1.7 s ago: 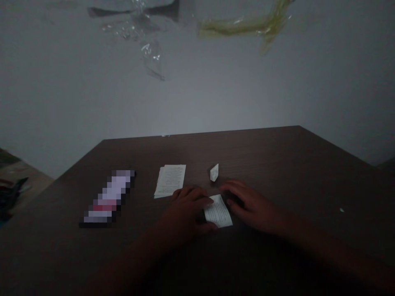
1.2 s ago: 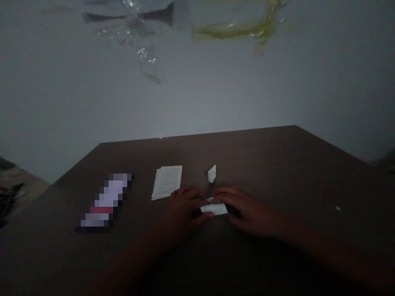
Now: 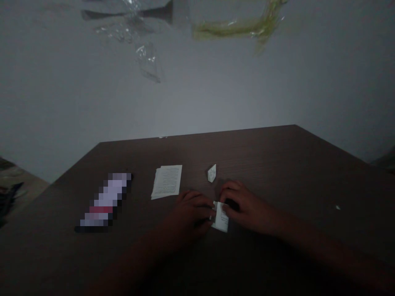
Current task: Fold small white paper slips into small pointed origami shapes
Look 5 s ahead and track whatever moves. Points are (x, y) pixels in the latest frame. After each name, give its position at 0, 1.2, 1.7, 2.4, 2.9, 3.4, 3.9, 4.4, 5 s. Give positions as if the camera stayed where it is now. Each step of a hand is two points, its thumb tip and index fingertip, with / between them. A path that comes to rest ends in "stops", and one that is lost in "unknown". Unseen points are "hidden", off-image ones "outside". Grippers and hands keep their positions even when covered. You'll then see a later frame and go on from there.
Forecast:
left hand: (207, 222)/(217, 221) (198, 222)/(215, 219) (207, 223)/(217, 215) (207, 224)/(218, 216) (208, 209)/(208, 198) (210, 208)/(212, 207) (211, 207)/(212, 208) (210, 206)/(212, 210) (207, 205)/(208, 208)
right hand: (222, 208)/(221, 208) (220, 206)/(219, 202) (220, 204)/(222, 201) (221, 207)/(225, 206) (222, 200)/(226, 199) (219, 210)/(218, 206) (218, 207)/(220, 213) (217, 207)/(219, 214) (217, 202)/(220, 208)

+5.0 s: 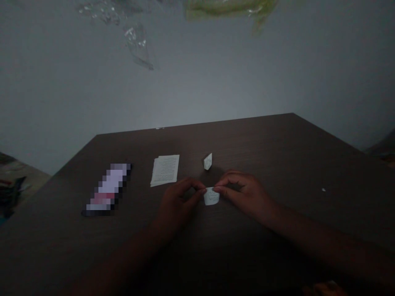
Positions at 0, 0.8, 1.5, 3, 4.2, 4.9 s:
small white printed paper slip: (212, 196) (211, 195) (211, 191) (211, 208) stops
left hand: (203, 190)/(204, 193) (203, 194)/(207, 196) (205, 193)/(210, 199) (200, 199)/(211, 204) (203, 206)/(215, 212) (209, 230)/(216, 228)
right hand: (211, 187)/(214, 193) (214, 193)/(213, 199) (215, 196)/(213, 199) (217, 202)/(215, 203) (225, 199)/(224, 202) (222, 200)/(224, 198)

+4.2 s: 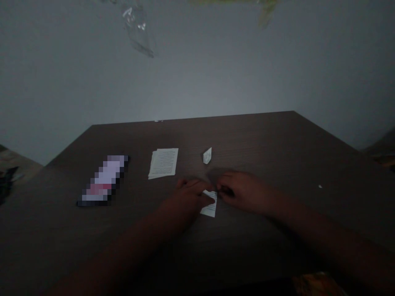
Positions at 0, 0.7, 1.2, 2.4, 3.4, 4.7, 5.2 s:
left hand: (201, 200)/(212, 206) (206, 223)/(213, 221) (207, 231)/(212, 223) (201, 205)/(211, 205) (206, 211)/(211, 205) (206, 211)/(213, 203) (205, 209)/(213, 194)
right hand: (222, 194)/(221, 196) (220, 194)/(221, 192) (219, 193)/(221, 191) (219, 203)/(221, 196) (218, 186)/(220, 186) (215, 195)/(213, 193) (216, 200)/(212, 192)

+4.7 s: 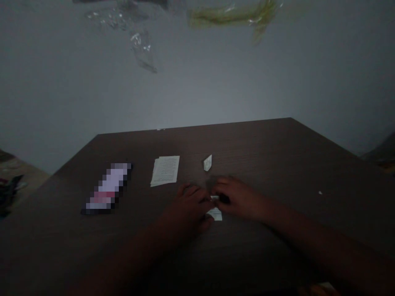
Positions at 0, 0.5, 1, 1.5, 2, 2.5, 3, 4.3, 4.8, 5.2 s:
small white printed paper slip: (214, 209) (213, 208) (215, 211) (215, 211) (215, 211) (211, 195) (212, 198) (208, 195) (209, 193) (208, 189)
left hand: (208, 219)/(214, 211) (207, 217)/(214, 201) (205, 217)/(216, 206) (209, 218)/(221, 203) (206, 212)/(218, 201) (193, 195)/(204, 197) (200, 203)/(204, 201) (202, 211)/(208, 212) (203, 216)/(214, 208) (203, 216)/(213, 203)
right hand: (216, 202)/(214, 200) (217, 208)/(213, 199) (217, 204)/(216, 202) (215, 206)/(217, 206) (212, 207)/(215, 206) (221, 196)/(211, 196) (224, 208)/(215, 207) (210, 196)/(214, 195) (213, 192)/(216, 192) (217, 193)/(213, 196)

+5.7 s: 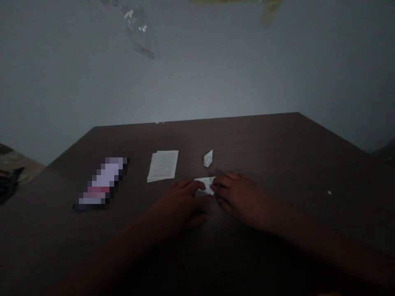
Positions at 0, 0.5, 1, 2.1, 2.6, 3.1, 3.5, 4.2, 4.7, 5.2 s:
small white printed paper slip: (207, 185) (206, 185) (206, 184) (208, 183) (209, 184) (207, 184) (207, 186) (205, 194) stops
left hand: (200, 214)/(213, 202) (199, 214)/(212, 203) (203, 215)/(214, 198) (202, 213)/(214, 197) (203, 214)/(213, 199) (201, 211)/(212, 202) (198, 202)/(206, 197) (191, 203)/(204, 200) (190, 202)/(199, 205) (197, 196)/(200, 199)
right hand: (218, 198)/(210, 196) (217, 198)/(208, 192) (215, 189)/(207, 187) (211, 188)/(212, 176) (222, 176)/(221, 169) (218, 196)/(208, 200) (220, 192)/(210, 194) (219, 201)/(209, 205) (222, 207)/(209, 211) (221, 209)/(213, 214)

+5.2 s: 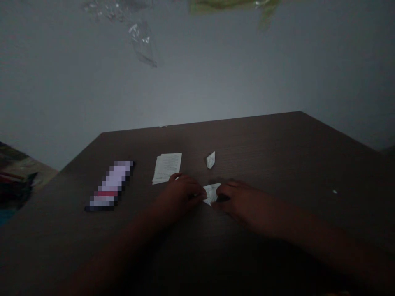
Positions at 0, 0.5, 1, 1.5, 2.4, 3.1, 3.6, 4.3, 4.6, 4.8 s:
left hand: (201, 197)/(204, 200) (202, 195)/(207, 197) (200, 193)/(205, 195) (201, 202)/(206, 199) (200, 198)/(207, 200) (203, 198)/(209, 199) (202, 196)/(208, 197) (188, 194)/(206, 196) (196, 197)/(204, 199) (204, 199)/(204, 195)
right hand: (225, 209)/(217, 215) (226, 205)/(215, 210) (225, 210)/(215, 213) (224, 210)/(214, 213) (215, 200)/(210, 202) (210, 202)/(210, 201) (211, 202)/(211, 201) (211, 202)/(213, 196) (212, 202)/(210, 197) (211, 200)/(210, 198)

